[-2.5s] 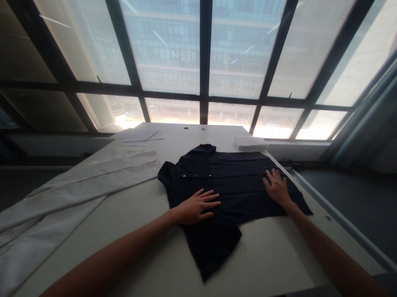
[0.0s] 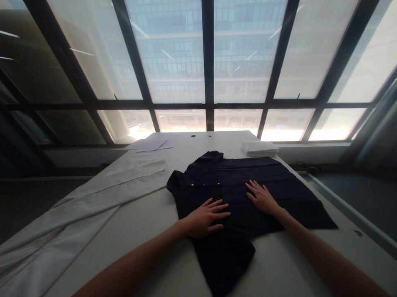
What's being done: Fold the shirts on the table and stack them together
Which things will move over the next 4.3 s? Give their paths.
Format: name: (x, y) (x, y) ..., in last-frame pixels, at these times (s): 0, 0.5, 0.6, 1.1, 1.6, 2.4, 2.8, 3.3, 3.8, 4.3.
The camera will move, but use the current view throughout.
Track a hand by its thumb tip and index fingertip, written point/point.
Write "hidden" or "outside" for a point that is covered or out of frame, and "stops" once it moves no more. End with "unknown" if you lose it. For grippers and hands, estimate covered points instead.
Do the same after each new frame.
dark navy short-sleeved shirt: (242, 198) (241, 198) (240, 199) (237, 205) (236, 206) (237, 208) (237, 207) (235, 203) stops
right hand: (247, 193)/(245, 184) (245, 195)/(244, 184) (244, 196)/(243, 186) (237, 203)/(236, 191) (225, 181)/(224, 173) (261, 167)/(263, 163) (262, 167)/(264, 163) (230, 170)/(228, 165) (254, 166)/(256, 162) (257, 166)/(259, 162)

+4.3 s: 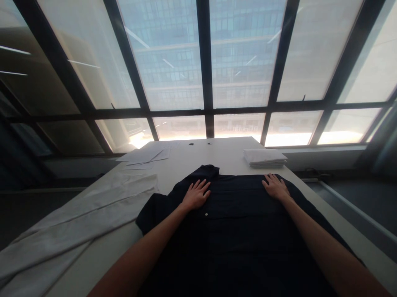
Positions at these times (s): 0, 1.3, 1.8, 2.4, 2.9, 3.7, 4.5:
left hand: (210, 192)/(210, 183) (200, 190)/(200, 181) unknown
right hand: (263, 181)/(265, 175) (210, 187)/(211, 178) (263, 178)/(266, 172) (257, 179)/(261, 174) (249, 184)/(252, 177) (249, 185)/(252, 178) unknown

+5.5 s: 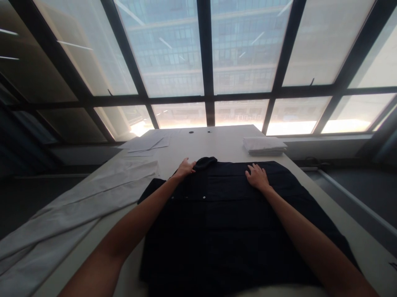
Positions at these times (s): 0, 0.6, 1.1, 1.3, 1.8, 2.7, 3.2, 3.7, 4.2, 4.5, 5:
dark navy short-sleeved shirt: (232, 213) (233, 213) (233, 212) (234, 212) (234, 212) (232, 212) (235, 215) (235, 215) (232, 214) (230, 212) (225, 222)
left hand: (196, 162)/(188, 157) (196, 173)/(203, 161) (208, 168)/(211, 163) (217, 173)/(217, 166) (208, 172)/(210, 165) (195, 169)/(198, 163) (196, 170)/(197, 163) (213, 175)/(213, 167) (204, 196)/(209, 186) (188, 224)/(198, 211) outside/(182, 270)
right hand: (247, 171)/(249, 166) (246, 171)/(248, 166) (247, 171)/(249, 166) (247, 171)/(249, 166) (247, 171)/(249, 166) (196, 170)/(198, 163) (213, 165)/(219, 158) (216, 162)/(218, 158) (216, 163)/(217, 159) (215, 168)/(212, 162) (218, 236)/(207, 227)

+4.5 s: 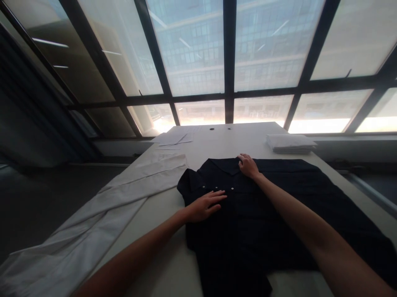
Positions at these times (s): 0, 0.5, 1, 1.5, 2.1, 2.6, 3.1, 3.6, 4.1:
dark navy short-sleeved shirt: (257, 202) (258, 208) (257, 213) (258, 211) (259, 208) (259, 206) stops
left hand: (221, 208)/(229, 197) (201, 276)/(222, 242) (211, 256)/(224, 253) (215, 234)/(219, 237) (214, 224)/(216, 226) (210, 221)/(217, 211) (212, 224)/(222, 221) (219, 253)/(231, 229) (235, 223)/(245, 210)
right hand: (240, 162)/(237, 157) (250, 220)/(239, 212) outside/(224, 277) outside/(220, 254) (244, 232)/(236, 208) (241, 257)/(225, 237) (245, 226)/(235, 213) (232, 236)/(233, 213) (236, 235)/(235, 208)

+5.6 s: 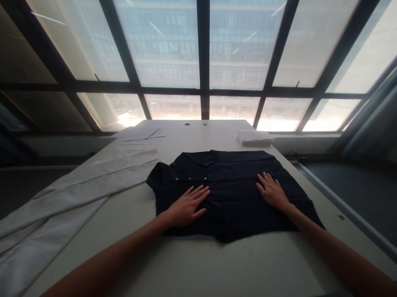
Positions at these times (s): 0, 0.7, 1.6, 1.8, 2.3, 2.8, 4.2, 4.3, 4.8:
left hand: (207, 211)/(213, 191) (210, 215)/(219, 197) (208, 212)/(211, 190) stops
right hand: (258, 184)/(259, 175) (243, 190)/(239, 177) (207, 219)/(203, 194) (208, 212)/(206, 194) (210, 208)/(203, 192) (214, 203)/(211, 191) (211, 210)/(201, 202) (213, 205)/(205, 199) (210, 210)/(202, 209)

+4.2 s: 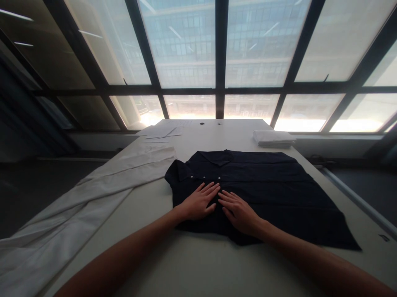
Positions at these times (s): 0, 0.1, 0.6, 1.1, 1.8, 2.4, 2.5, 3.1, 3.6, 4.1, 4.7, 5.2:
right hand: (225, 209)/(215, 201) (227, 205)/(219, 198) (223, 210)/(216, 208) (224, 208)/(220, 212) (225, 209)/(215, 200) (224, 211)/(215, 201) (223, 212)/(214, 206) (223, 228)/(217, 231) (223, 208)/(224, 216) (223, 234)/(215, 234) (223, 244)/(220, 248) (220, 225)/(211, 223)

